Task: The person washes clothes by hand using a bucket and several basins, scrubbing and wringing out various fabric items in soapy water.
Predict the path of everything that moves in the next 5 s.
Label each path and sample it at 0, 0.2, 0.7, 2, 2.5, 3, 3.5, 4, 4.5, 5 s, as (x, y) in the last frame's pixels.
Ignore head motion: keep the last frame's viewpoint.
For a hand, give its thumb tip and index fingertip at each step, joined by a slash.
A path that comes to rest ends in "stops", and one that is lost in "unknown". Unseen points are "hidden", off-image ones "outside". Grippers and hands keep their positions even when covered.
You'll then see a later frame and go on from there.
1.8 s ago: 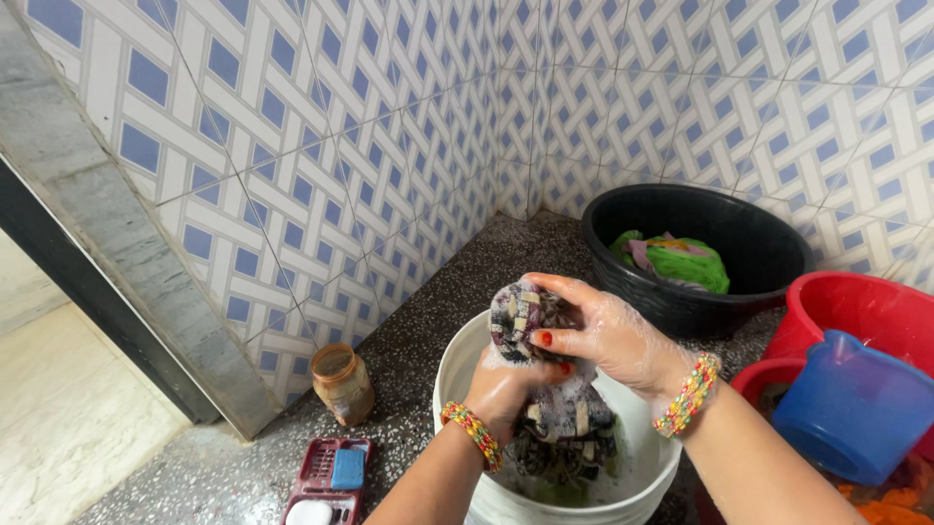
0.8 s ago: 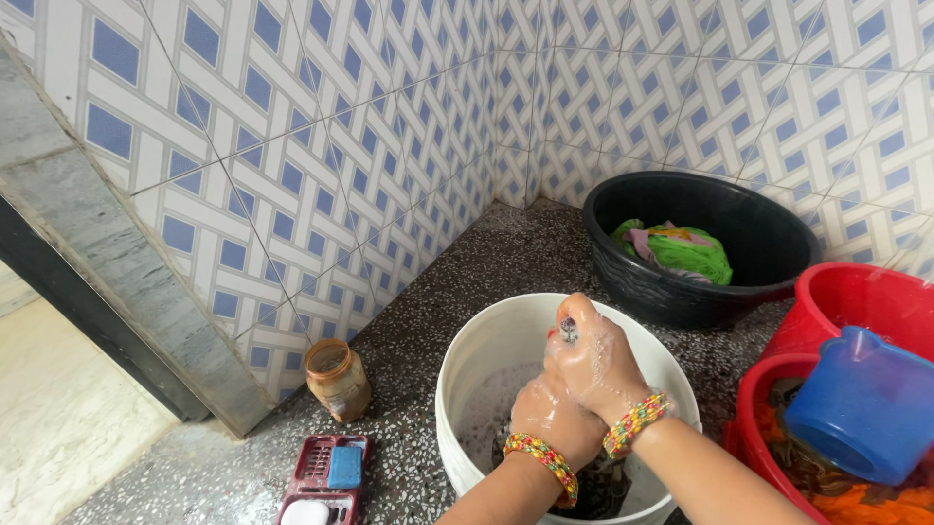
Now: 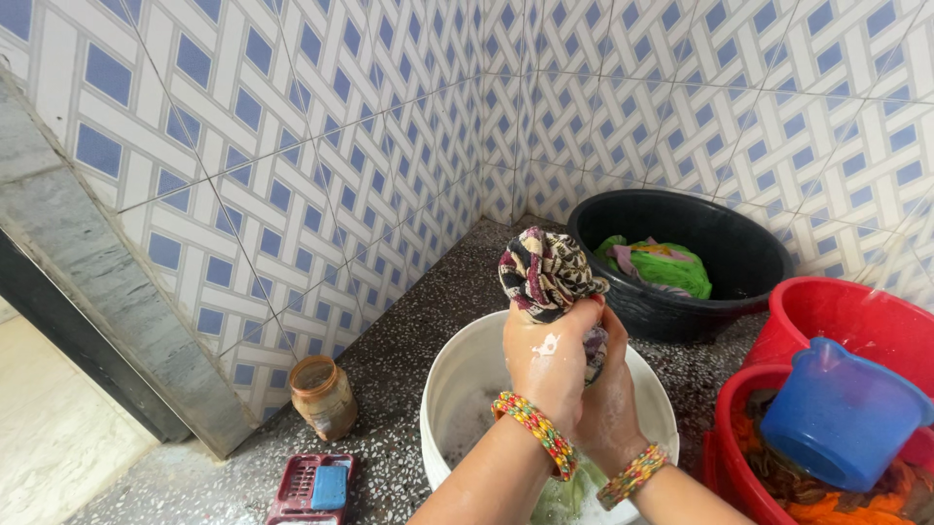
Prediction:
maroon, black and cream checked cloth: (555, 299) (557, 322) (559, 370) (608, 310) (585, 308) (588, 314) (577, 332) (559, 375) (544, 391) (543, 389)
left hand: (595, 300)/(576, 283) (590, 312)/(578, 291) (579, 328)/(582, 318) (581, 310)/(550, 338) (630, 418)/(620, 382) (607, 412)/(551, 378) (555, 325)/(576, 314) (511, 290)/(512, 280) (548, 294)/(527, 300) (513, 348)/(504, 337)
right hand: (534, 378)/(595, 305) (542, 396)/(551, 340) (562, 430)/(539, 411) (596, 325)/(581, 321) (574, 348)/(565, 337) (561, 350)/(584, 316) (600, 305)/(584, 288) (611, 322)/(613, 335) (573, 359)/(567, 332) (603, 305)/(589, 303)

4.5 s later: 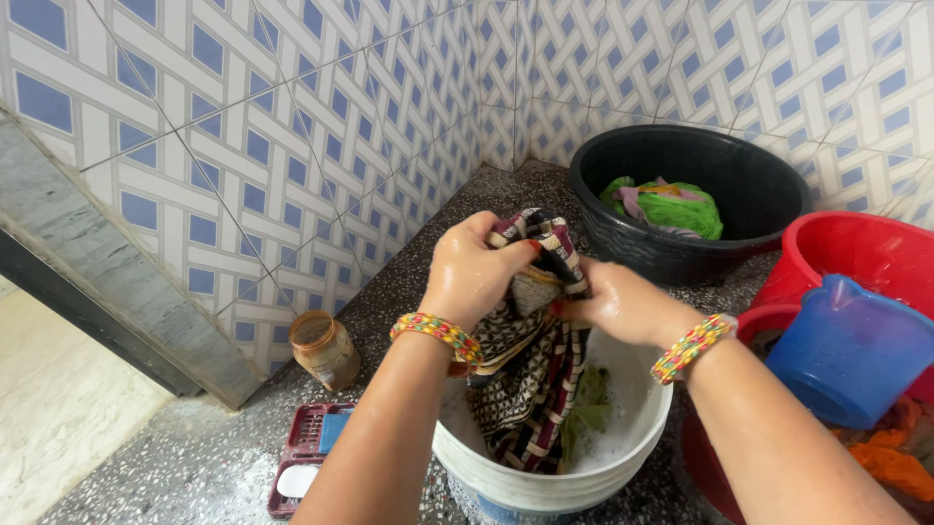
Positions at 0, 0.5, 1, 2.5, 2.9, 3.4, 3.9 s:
maroon, black and cream checked cloth: (528, 343) (530, 341) (526, 376) (579, 309) (568, 330) (537, 345) (528, 405)
left hand: (528, 243)/(508, 250) (497, 301)/(490, 290) (465, 305)/(460, 298) (533, 267)/(536, 278) (536, 279)/(549, 279) (525, 266)/(529, 272) (535, 294)/(519, 308)
right hand: (559, 310)/(554, 283) (590, 252)/(577, 251) (525, 434)/(507, 412) (593, 229)/(573, 223) (528, 259)/(554, 277) (547, 279)/(547, 275) (542, 430)/(526, 412)

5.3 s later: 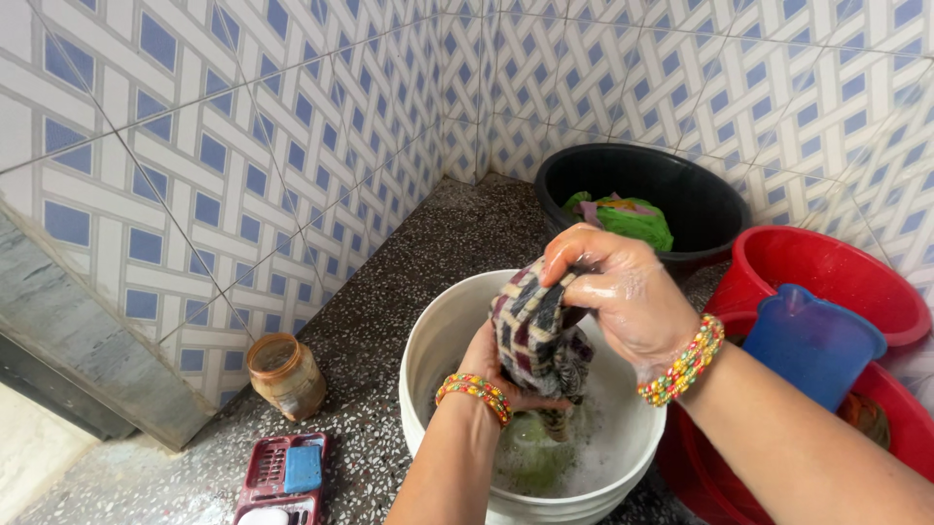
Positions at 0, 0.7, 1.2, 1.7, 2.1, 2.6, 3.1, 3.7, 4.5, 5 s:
maroon, black and cream checked cloth: (540, 332) (565, 328) (583, 308) (570, 320) (570, 338) (608, 274) hidden hidden hidden hidden
olive green cloth: (533, 452) (533, 452) (533, 452) (533, 452) (533, 452) (533, 452) (533, 452) (537, 430) (551, 430) (603, 303)
left hand: (510, 302)/(549, 311) (534, 299)/(555, 282) (512, 302)/(546, 300) (527, 293)/(506, 279) (544, 303)/(550, 291) (562, 282)/(545, 274) (573, 318)/(568, 325) (501, 295)/(495, 299) (503, 328)/(505, 326) (534, 406)/(546, 352)
right hand: (563, 294)/(553, 281) (604, 269)/(593, 272) (595, 264)/(609, 241) (584, 271)/(572, 271) (581, 284)/(561, 296) (662, 215)/(637, 219) (660, 270)/(662, 268) (528, 414)/(521, 400) (565, 397)/(556, 387) (729, 71)/(735, 34)

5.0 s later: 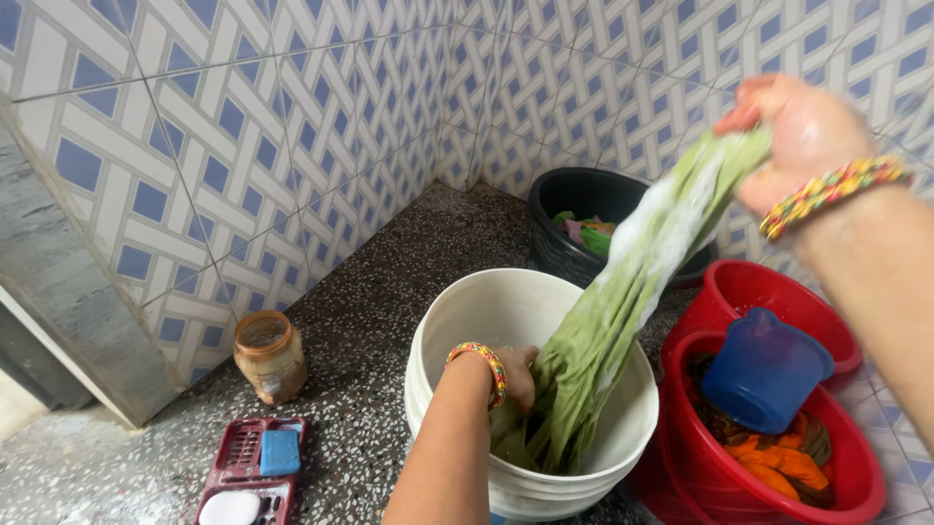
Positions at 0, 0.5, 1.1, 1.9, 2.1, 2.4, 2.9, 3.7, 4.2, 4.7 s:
olive green cloth: (613, 306) (603, 280) (507, 328) (627, 229) (608, 214) (557, 263) (512, 384) (484, 414) (508, 389) (536, 394)
left hand: (526, 404)/(537, 356) (506, 315)/(508, 316) (455, 197)/(472, 199) (507, 207)/(517, 212) (545, 233)/(551, 249) (509, 309)/(509, 314) (487, 274)/(486, 273) (464, 315)/(454, 306) (478, 283)/(481, 278) (487, 327)/(499, 328)
right hand: (736, 118)/(744, 87) (734, 56)/(742, 36) (475, 414)/(471, 386) (696, 93)/(675, 77) (673, 101)/(657, 78) (586, 186)/(569, 171) (506, 421)/(492, 378) (504, 440)/(485, 425) (521, 373)/(487, 357) (492, 387)/(491, 366)

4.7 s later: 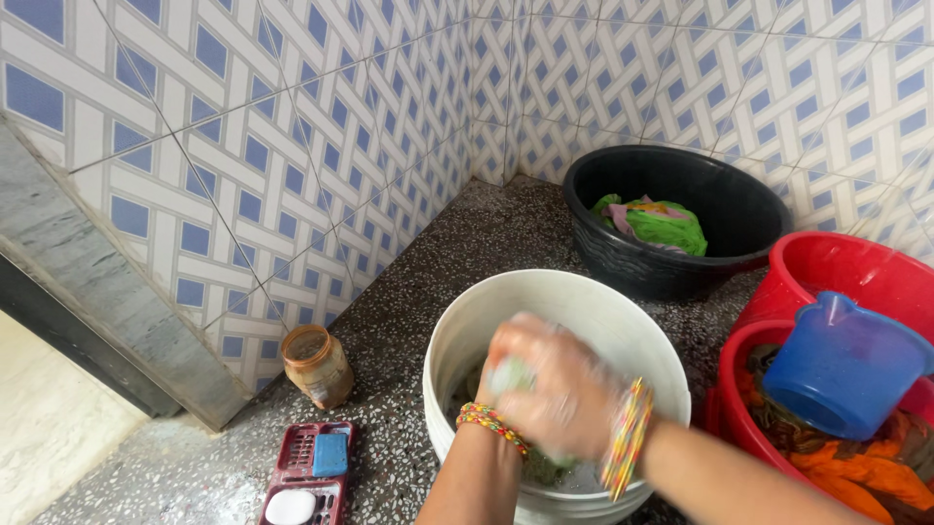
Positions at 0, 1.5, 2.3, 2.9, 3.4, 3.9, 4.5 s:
olive green cloth: (525, 416) (524, 310) (591, 360) (550, 377) (580, 377) (573, 408) (590, 375)
left hand: (524, 327)/(538, 327) (444, 218)/(455, 210) (585, 366)/(537, 321) (539, 283)/(533, 279) (538, 306)/(542, 321) (539, 314)/(553, 317) (578, 298)/(588, 308)
right hand: (515, 395)/(514, 372) (588, 333)/(589, 341) (600, 276)/(590, 271) (562, 327)/(555, 242) (559, 257)/(583, 267) (552, 297)/(558, 311) (591, 272)/(559, 299)

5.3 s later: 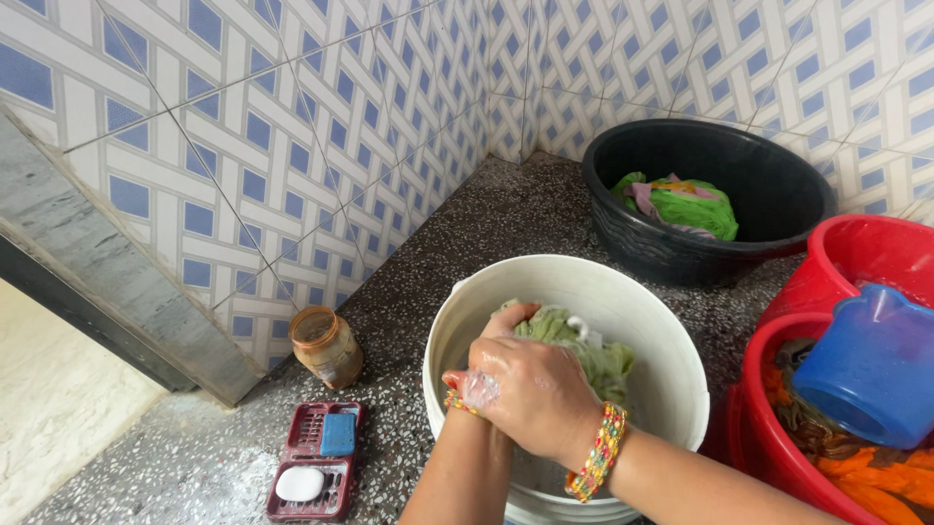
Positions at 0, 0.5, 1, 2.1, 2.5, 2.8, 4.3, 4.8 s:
olive green cloth: (572, 365) (515, 393) (585, 368) (568, 353) (532, 374) (539, 370) (555, 401) (547, 407)
left hand: (519, 292)/(549, 295) (512, 304)/(517, 309) (554, 294)/(565, 274) (514, 290)/(508, 294) (522, 241)/(513, 282) (540, 251)/(530, 274) (528, 312)/(533, 298) (509, 294)/(514, 287)
right hand: (478, 361)/(491, 358) (515, 315)/(529, 325) (557, 342)/(539, 346) (611, 251)/(590, 252) (539, 326)/(524, 266) (552, 307)/(531, 286) (560, 327)/(557, 307) (540, 368)/(543, 336)

